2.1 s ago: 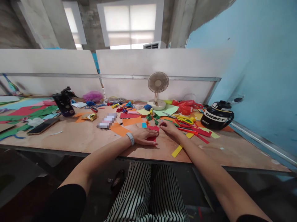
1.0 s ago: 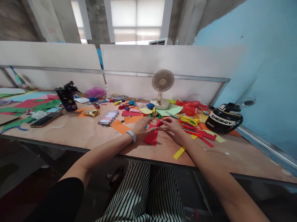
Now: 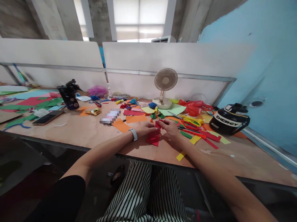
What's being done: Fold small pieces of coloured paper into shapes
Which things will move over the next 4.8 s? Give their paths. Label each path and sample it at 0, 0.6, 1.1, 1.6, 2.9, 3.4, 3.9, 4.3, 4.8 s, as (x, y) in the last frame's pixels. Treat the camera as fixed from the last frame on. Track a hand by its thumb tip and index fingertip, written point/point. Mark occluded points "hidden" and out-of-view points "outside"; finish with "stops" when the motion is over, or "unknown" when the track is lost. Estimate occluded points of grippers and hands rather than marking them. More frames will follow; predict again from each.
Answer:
small red paper piece: (158, 125) (163, 121) (165, 120) (158, 132) (162, 134) stops
larger red paper rectangle: (154, 137) (153, 136) (153, 135) (151, 124) stops
left hand: (161, 129)/(159, 131) (161, 131)/(158, 134) (154, 140)/(158, 129) (152, 134)/(158, 135) (155, 137)/(162, 137) stops
right hand: (158, 121)/(158, 124) (165, 115)/(166, 120) (165, 117)/(165, 119) (161, 137)/(158, 136) (164, 133)/(163, 135) (162, 136)/(162, 137) (163, 138)/(161, 138) (163, 136)/(162, 137) (162, 134)/(163, 135)

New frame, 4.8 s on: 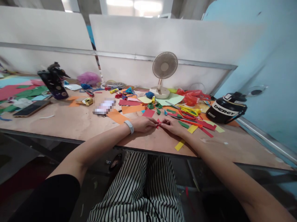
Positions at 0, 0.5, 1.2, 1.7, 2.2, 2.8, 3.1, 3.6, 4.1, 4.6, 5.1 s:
left hand: (153, 126)/(159, 128) (153, 127)/(158, 128) (152, 127)/(160, 126) (154, 128)/(159, 128) (152, 127)/(159, 128) (151, 127)/(159, 127) (151, 127)/(158, 127) (156, 129)/(164, 123) (155, 125)/(156, 126) (157, 126)/(163, 122) (156, 128)/(159, 128)
right hand: (160, 124)/(161, 125) (159, 124)/(162, 125) (159, 123)/(159, 122) (161, 123)/(160, 120) (161, 125)/(159, 120) (164, 126)/(158, 119) (165, 126)/(157, 119) (164, 122)/(160, 117) (165, 127)/(167, 126) (163, 121)/(164, 121) (164, 120)/(162, 120)

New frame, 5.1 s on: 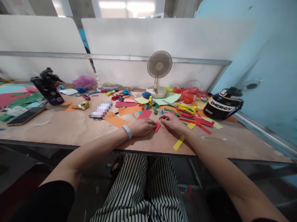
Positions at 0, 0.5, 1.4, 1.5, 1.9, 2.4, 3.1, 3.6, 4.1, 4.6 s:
right hand: (162, 120)/(159, 120) (158, 122)/(157, 122) (158, 124)/(157, 120) (158, 125)/(157, 121) (157, 126)/(158, 125) (158, 126)/(158, 123) (160, 127)/(158, 126) (161, 129)/(158, 129) (157, 124)/(164, 127) (157, 126)/(164, 128)

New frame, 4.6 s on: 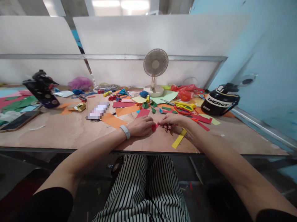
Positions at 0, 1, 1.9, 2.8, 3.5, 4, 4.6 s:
right hand: (155, 125)/(162, 127) (155, 124)/(163, 126) (156, 125)/(163, 126) (154, 129)/(155, 126) (155, 125)/(154, 126) stops

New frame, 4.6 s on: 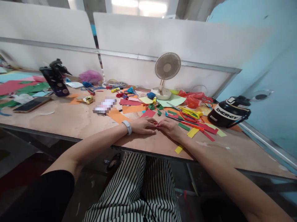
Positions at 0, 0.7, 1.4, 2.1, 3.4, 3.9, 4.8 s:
small red paper piece: (158, 125) (156, 121) (157, 112) stops
left hand: (155, 133)/(159, 131) (159, 117)/(158, 118) (158, 110)/(157, 112) (158, 112)/(157, 112) (157, 115)/(158, 113) (158, 113)/(158, 113) (158, 110)/(156, 112)
right hand: (158, 126)/(157, 128) (159, 124)/(155, 123) (156, 116)/(153, 115) (156, 116)/(156, 117) (158, 113)/(160, 116) (157, 114)/(160, 117) (156, 115)/(159, 113)

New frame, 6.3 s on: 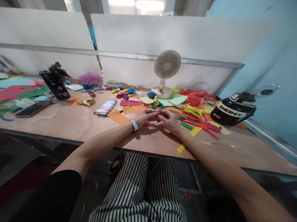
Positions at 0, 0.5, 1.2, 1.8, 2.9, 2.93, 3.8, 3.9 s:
small red paper piece: (159, 114) (160, 114) (158, 113) (158, 114) (156, 126) (157, 126) (158, 113) (158, 113)
left hand: (159, 113)/(159, 114) (159, 113)/(160, 112) (158, 112)/(157, 110) (159, 112)/(158, 113) (160, 122)/(158, 126) (160, 122)/(157, 125) (160, 109)/(159, 113) (161, 109)/(159, 114)
right hand: (157, 115)/(158, 115) (158, 115)/(159, 114) (165, 109)/(165, 111) (158, 114)/(159, 120) (159, 124)/(159, 126) (160, 123)/(160, 126) (160, 111)/(157, 112) (160, 111)/(157, 113)

